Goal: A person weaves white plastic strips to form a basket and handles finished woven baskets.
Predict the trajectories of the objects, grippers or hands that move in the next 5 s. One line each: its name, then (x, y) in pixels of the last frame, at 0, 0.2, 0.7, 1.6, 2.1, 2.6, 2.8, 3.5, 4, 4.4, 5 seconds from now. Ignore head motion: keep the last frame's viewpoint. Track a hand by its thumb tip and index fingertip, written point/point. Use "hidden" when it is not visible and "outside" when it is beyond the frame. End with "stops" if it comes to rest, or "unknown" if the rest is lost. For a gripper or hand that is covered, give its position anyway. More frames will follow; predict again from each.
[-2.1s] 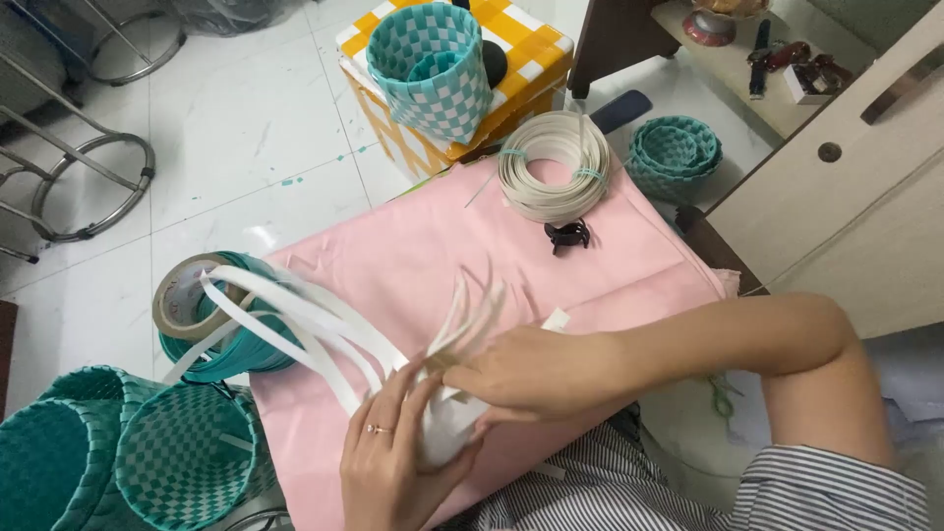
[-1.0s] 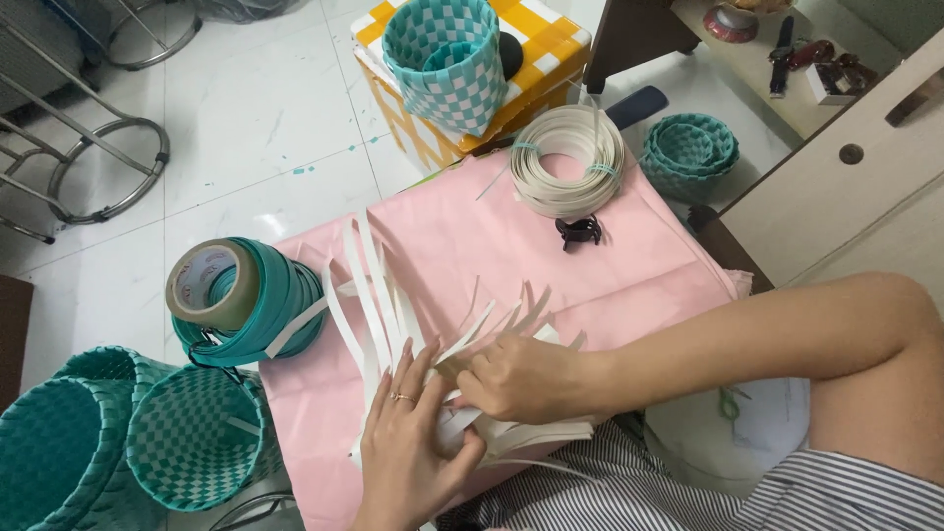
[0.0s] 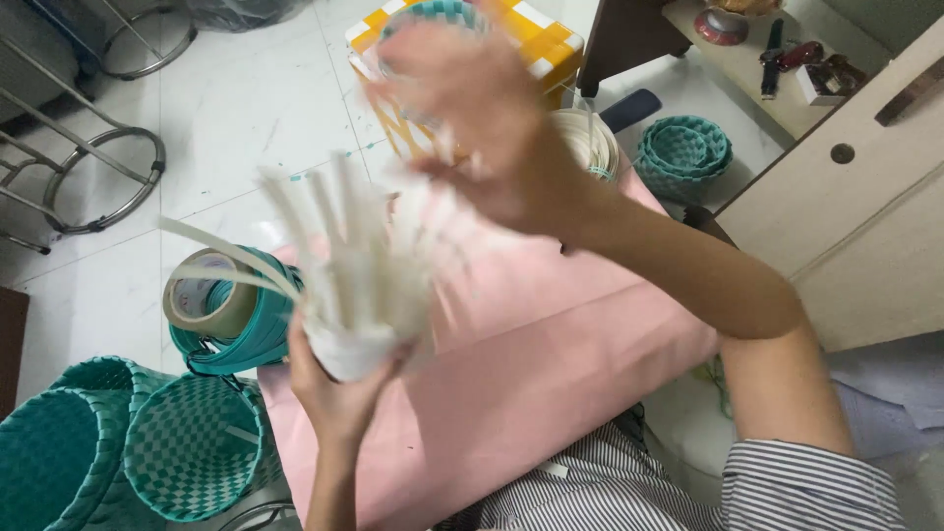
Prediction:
unfinished white woven basket: (361, 317) (318, 267) (394, 264) (406, 276) (389, 287) (382, 292) (385, 289) (392, 293) (403, 295) stops
left hand: (406, 349)/(306, 295) (300, 284)/(269, 265) (391, 275)/(336, 244) (366, 277)/(362, 242) (293, 255)/(328, 215) (321, 307)/(336, 263) (318, 295)/(329, 256) (421, 317)/(355, 264) (432, 329)/(358, 259) (429, 320)/(364, 257) (424, 318)/(369, 265)
right hand: (407, 166)/(369, 88) (558, 163)/(532, 120) (420, 297)/(429, 222) (479, 322)/(488, 233) (720, 459)/(748, 382) (761, 431)/(713, 414) (455, 279)/(449, 269) (422, 314)/(409, 285) (414, 312)/(419, 301) (416, 304)/(422, 291) (418, 308)/(431, 300)

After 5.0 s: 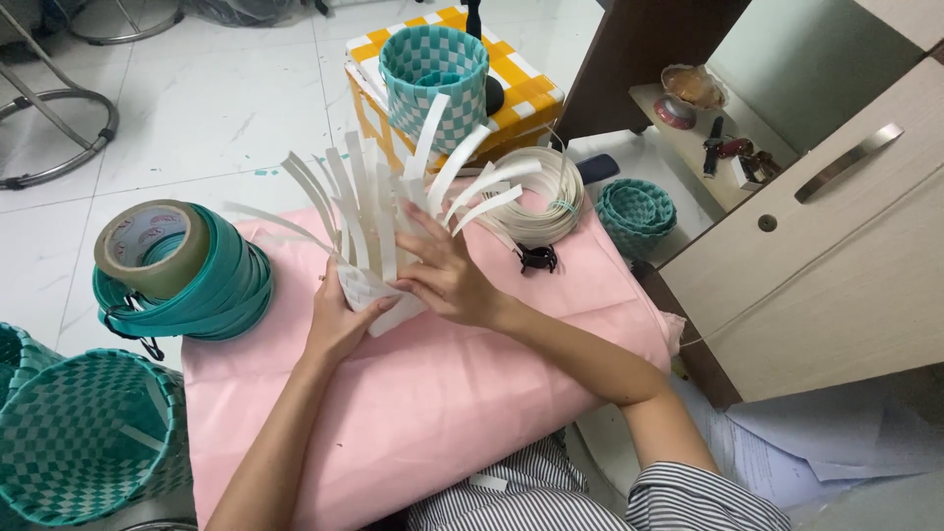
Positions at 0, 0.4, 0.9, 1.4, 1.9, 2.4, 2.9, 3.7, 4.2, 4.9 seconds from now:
unfinished white woven basket: (381, 271) (380, 271) (379, 272) (384, 273) (384, 273) (369, 268) (370, 267) (354, 257) (331, 238) (332, 235)
left hand: (395, 300)/(345, 243) (394, 299)/(353, 250) (385, 282)/(344, 240) (379, 283)/(351, 245) (387, 282)/(353, 246) (357, 263)/(329, 240) (363, 260)/(335, 246) (369, 260)/(301, 228) (381, 270)/(275, 221) (375, 271)/(274, 224)
right hand: (395, 282)/(408, 279) (390, 276)/(404, 272) (392, 276)/(387, 260) (422, 256)/(410, 228) (395, 230)/(387, 205) (375, 214)/(361, 185) (371, 216)/(364, 209) (365, 205)/(369, 196) (394, 234)/(384, 215) (402, 256)/(383, 226)

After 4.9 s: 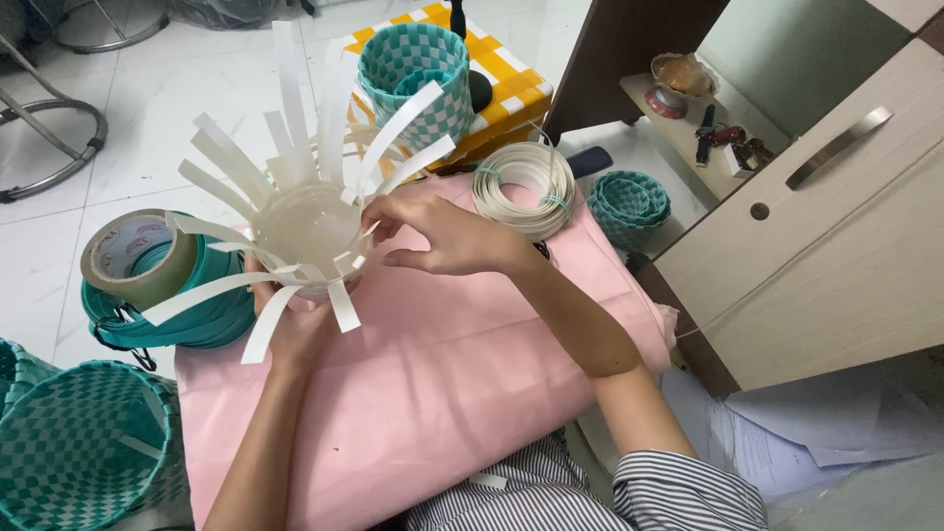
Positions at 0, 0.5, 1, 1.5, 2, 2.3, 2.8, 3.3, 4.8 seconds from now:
unfinished white woven basket: (313, 240) (302, 246) (26, 330) (284, 301) (364, 280) (371, 288) (371, 289) (362, 283) (345, 265)
left hand: (359, 275)/(254, 231) (331, 273)/(266, 245) outside (262, 346)/(216, 299) (340, 295)/(312, 236) (306, 271)/(317, 240) (302, 276)/(318, 242) (327, 284)/(325, 242) (335, 283)/(306, 259)
right hand: (383, 260)/(363, 230) (378, 269)/(346, 218) (373, 321)/(354, 300) (385, 345)/(356, 277) (413, 295)/(399, 243) (399, 293)/(395, 244) (404, 291)/(401, 245) (398, 290)/(393, 240) (388, 288)/(378, 231)

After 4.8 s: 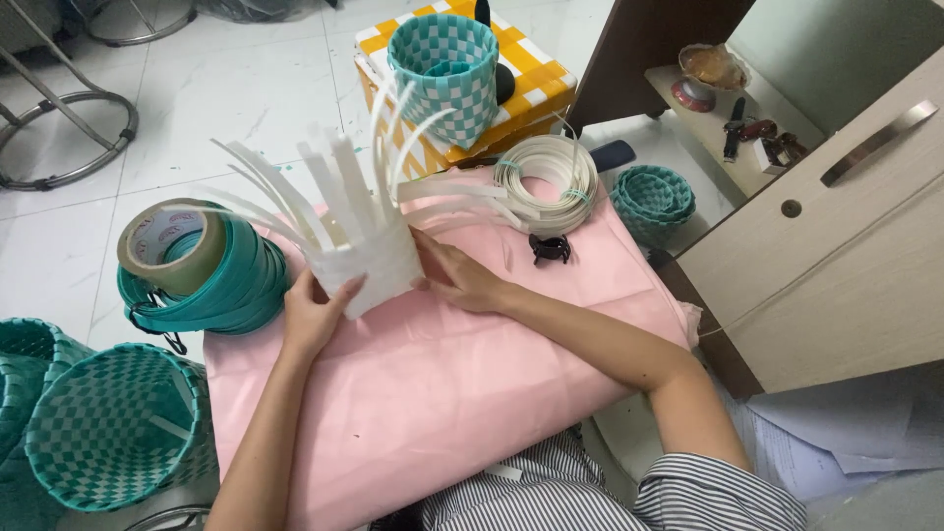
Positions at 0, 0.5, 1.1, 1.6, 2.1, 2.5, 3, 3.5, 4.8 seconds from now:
unfinished white woven basket: (369, 260) (383, 271) (372, 258) (372, 254) (372, 252) (371, 252) (370, 253) (369, 254) (346, 266)
large teal and white checkered basket: (444, 78) (444, 78) (444, 78) (444, 78) (444, 78) (444, 78) (444, 78) (444, 78) (442, 217)
left hand: (359, 277)/(330, 253) (382, 324)/(357, 275) (394, 325)/(366, 263) (388, 306)/(328, 236) (379, 297)/(328, 237) (377, 295)/(328, 237) (378, 296)/(330, 236) (382, 300)/(331, 237) (350, 324)/(309, 246)
right hand: (411, 284)/(401, 227) (413, 288)/(413, 245) (410, 293)/(413, 225) (410, 289)/(408, 220) (408, 285)/(403, 220) (409, 285)/(406, 220) (411, 286)/(406, 222) (414, 281)/(405, 224) (471, 238)/(479, 222)

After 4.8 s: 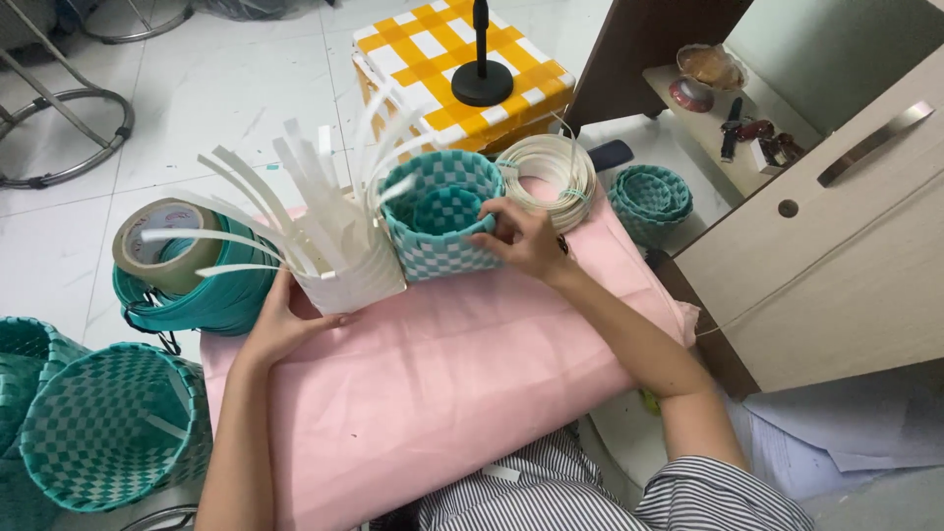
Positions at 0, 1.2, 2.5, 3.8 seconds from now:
large teal and white checkered basket: (443, 214) (444, 214) (445, 214) (491, 42)
right hand: (471, 235)/(480, 218) (483, 240)/(479, 217) (481, 244)/(479, 225) (490, 95)/(514, 74)

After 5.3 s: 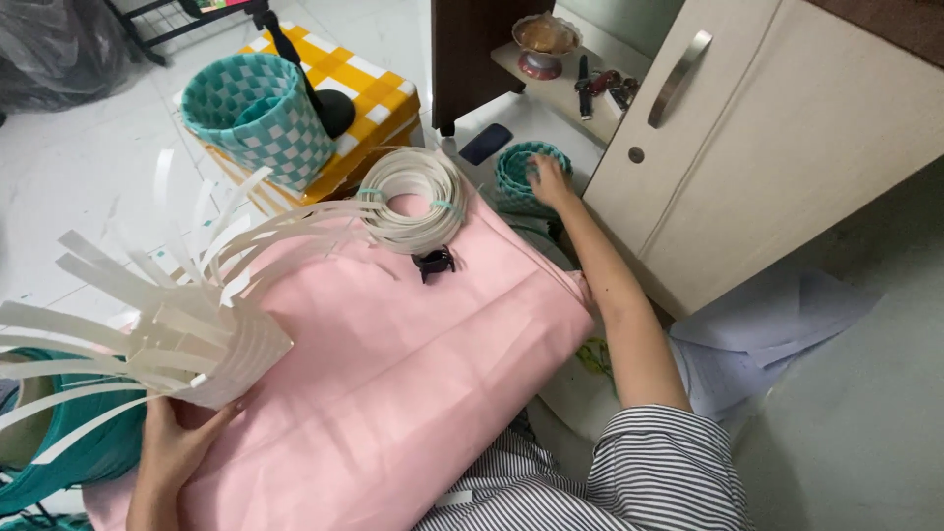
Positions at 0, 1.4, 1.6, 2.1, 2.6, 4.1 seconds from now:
medium teal checkered basket: (531, 174) (512, 185) (506, 186) (513, 159) (406, 182) (324, 347)
small teal checkered basket: (528, 168) hidden hidden hidden (400, 151) (317, 339)
left hand: (238, 405)/(183, 356) (238, 402)/(180, 354) (239, 400)/(184, 355) (238, 405)/(181, 357) (229, 392)/(167, 342) (231, 394)/(150, 338)
right hand: (530, 174)/(529, 160) (535, 186)/(537, 177) (515, 218)/(522, 179) (515, 149)/(526, 140) (507, 194)/(486, 150) (383, 388)/(372, 336)

